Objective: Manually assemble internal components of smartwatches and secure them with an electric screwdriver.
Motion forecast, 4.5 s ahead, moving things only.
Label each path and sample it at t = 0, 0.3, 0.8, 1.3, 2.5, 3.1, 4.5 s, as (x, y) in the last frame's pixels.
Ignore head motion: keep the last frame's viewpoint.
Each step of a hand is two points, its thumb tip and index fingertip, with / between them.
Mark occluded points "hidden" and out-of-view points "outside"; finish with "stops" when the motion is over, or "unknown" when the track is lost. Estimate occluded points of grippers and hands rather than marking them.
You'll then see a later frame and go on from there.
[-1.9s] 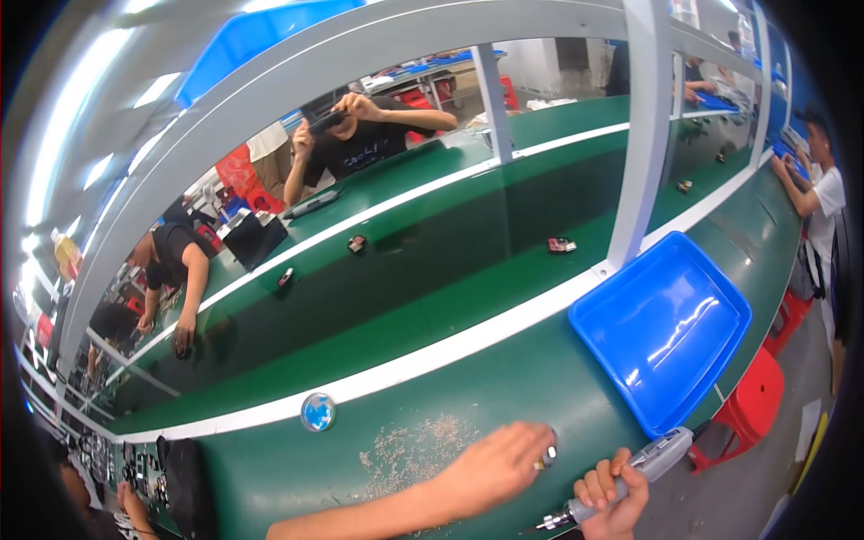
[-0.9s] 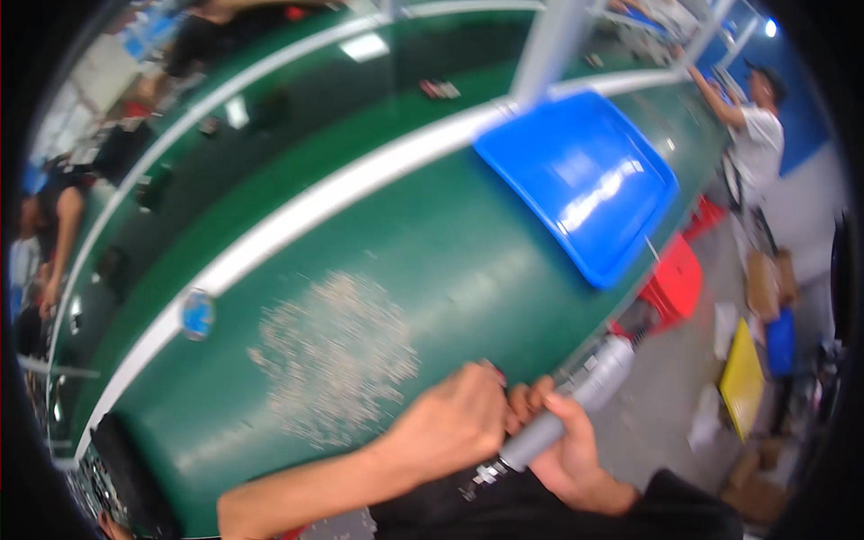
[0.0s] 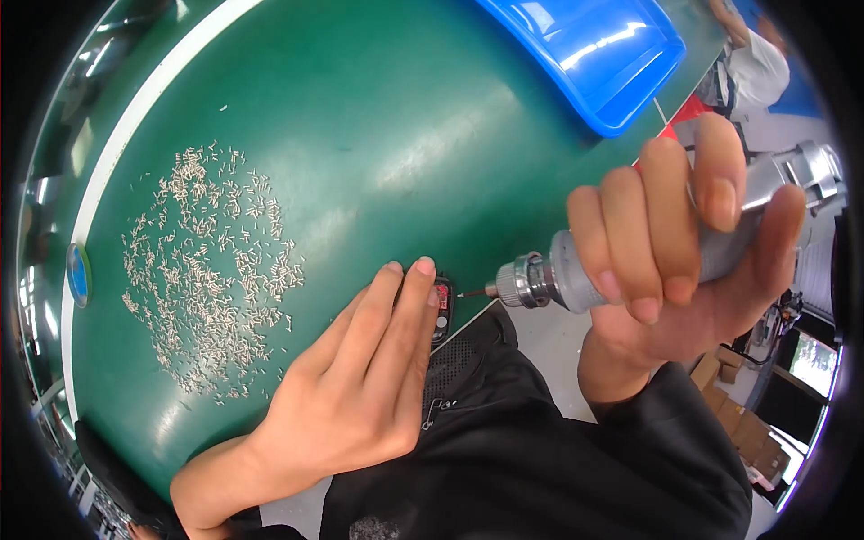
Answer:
gray electric screwdriver: (661, 243) (624, 230) (570, 265) (627, 269) (571, 203) (575, 215) hidden
black smartwatch module with red circuit board: (439, 308) (449, 310) (458, 298) hidden (107, 430) stops
left hand: (389, 340)/(416, 294) (390, 333)/(413, 293) (395, 340)/(410, 301) (407, 353)/(417, 308) (131, 300)/(124, 289) (168, 346)/(154, 335) (345, 404)/(361, 409)
right hand: (776, 175)/(713, 208) (752, 156)/(681, 211) (728, 220)/(640, 251) (657, 355)/(640, 305) (610, 159)/(593, 184) (587, 167)/(572, 191) unknown

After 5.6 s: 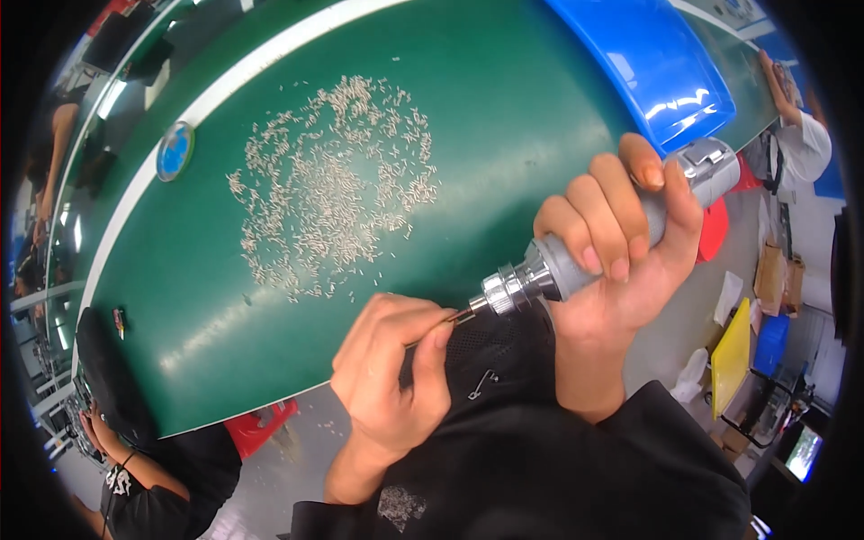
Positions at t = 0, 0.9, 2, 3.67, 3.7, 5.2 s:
gray electric screwdriver: (607, 236) (629, 199) (635, 231) (699, 225) (697, 220) (675, 203)
black smartwatch module with red circuit board: outside outside hidden (532, 264) (533, 263) (541, 254)
tiny silver screw: (447, 320) (495, 278) hidden (576, 242) (577, 241) hidden
left hand: (436, 313)/(435, 318) (282, 171)/(283, 171) (508, 204)/(532, 146) (491, 283)/(512, 244) (491, 278)/(512, 245) (493, 295)/(523, 248)
right hand: (676, 163)/(663, 186) (654, 156)/(642, 170) (643, 205)/(631, 219) (763, 190)/(726, 212) (764, 184)/(727, 204) (712, 185)/(678, 203)

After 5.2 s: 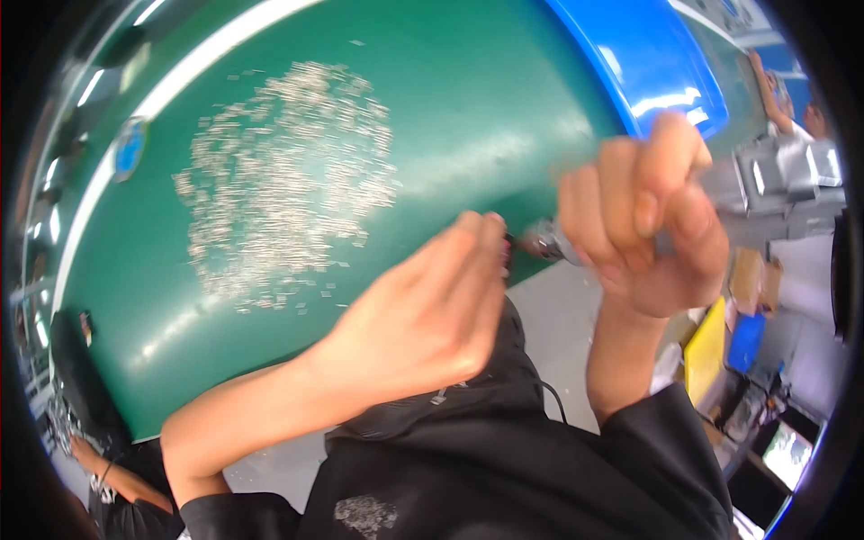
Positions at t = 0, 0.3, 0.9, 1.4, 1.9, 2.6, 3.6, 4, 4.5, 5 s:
gray electric screwdriver: (655, 216) (699, 243) (625, 221) (618, 223) (621, 227) (592, 298) (592, 287) (601, 287) (608, 292) (584, 296)
black smartwatch module with red circuit board: (505, 254) (314, 288) (100, 330) stops
tiny silver screw: hidden hidden hidden hidden (298, 296) (398, 379) (419, 346) (400, 347) (422, 361) (408, 363)
left hand: (451, 298)/(483, 249) (409, 336)/(431, 283) (181, 210)/(176, 180) (184, 187)/(183, 180) (273, 306)/(272, 299) (389, 376)/(407, 371) (415, 341)/(416, 331) (393, 345)/(392, 340) (398, 354)/(406, 353) (386, 355)/(405, 362)
right hand: (703, 199)/(658, 214) (768, 247)/(735, 238) (663, 179)/(651, 198) (664, 183)/(647, 200) (674, 176)/(655, 196) (730, 235)/(701, 255) (717, 225)/(687, 252) (723, 224)/(700, 248) (729, 227)/(702, 250) (718, 227)/(688, 247)

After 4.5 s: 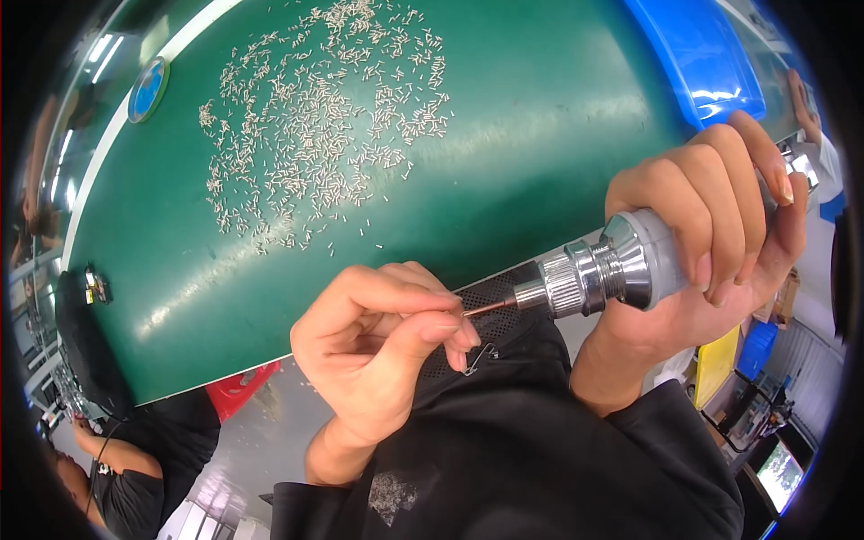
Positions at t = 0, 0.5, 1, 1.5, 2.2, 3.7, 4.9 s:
gray electric screwdriver: (682, 243) (657, 244) (655, 242) (697, 179) (671, 159) (657, 233) (719, 161)
black smartwatch module with red circuit board: hidden hidden hidden hidden outside (614, 154) (598, 170)
tiny silver screw: (459, 315) (442, 316) (462, 304) (474, 260) (522, 222) hidden hidden
left hand: (431, 303)/(439, 305) (417, 303)/(438, 316) (449, 291)/(442, 300) (305, 302)/(302, 269) outside (529, 209)/(564, 170) (498, 219)/(546, 175)
right hand: (801, 182)/(780, 201) (793, 179)/(769, 193) (788, 182)/(766, 196) (743, 131)/(727, 143) (684, 137)/(671, 144) (620, 235)/(606, 238) (800, 130)/(766, 135)

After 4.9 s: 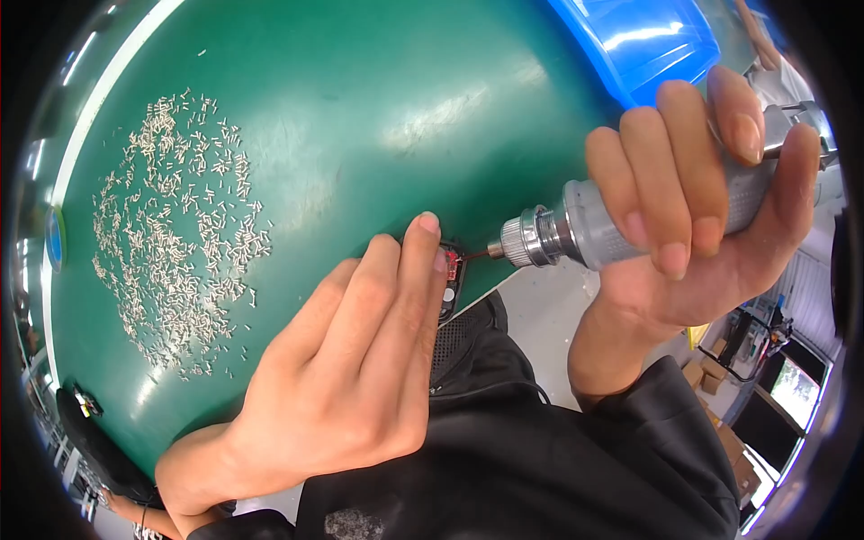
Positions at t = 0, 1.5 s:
gray electric screwdriver: (661, 205) (626, 185)
black smartwatch module with red circuit board: (448, 277) (76, 419)
left hand: (376, 306)/(412, 255) (99, 332)/(76, 307)
right hand: (807, 146)/(752, 170) (682, 127)/(663, 146)

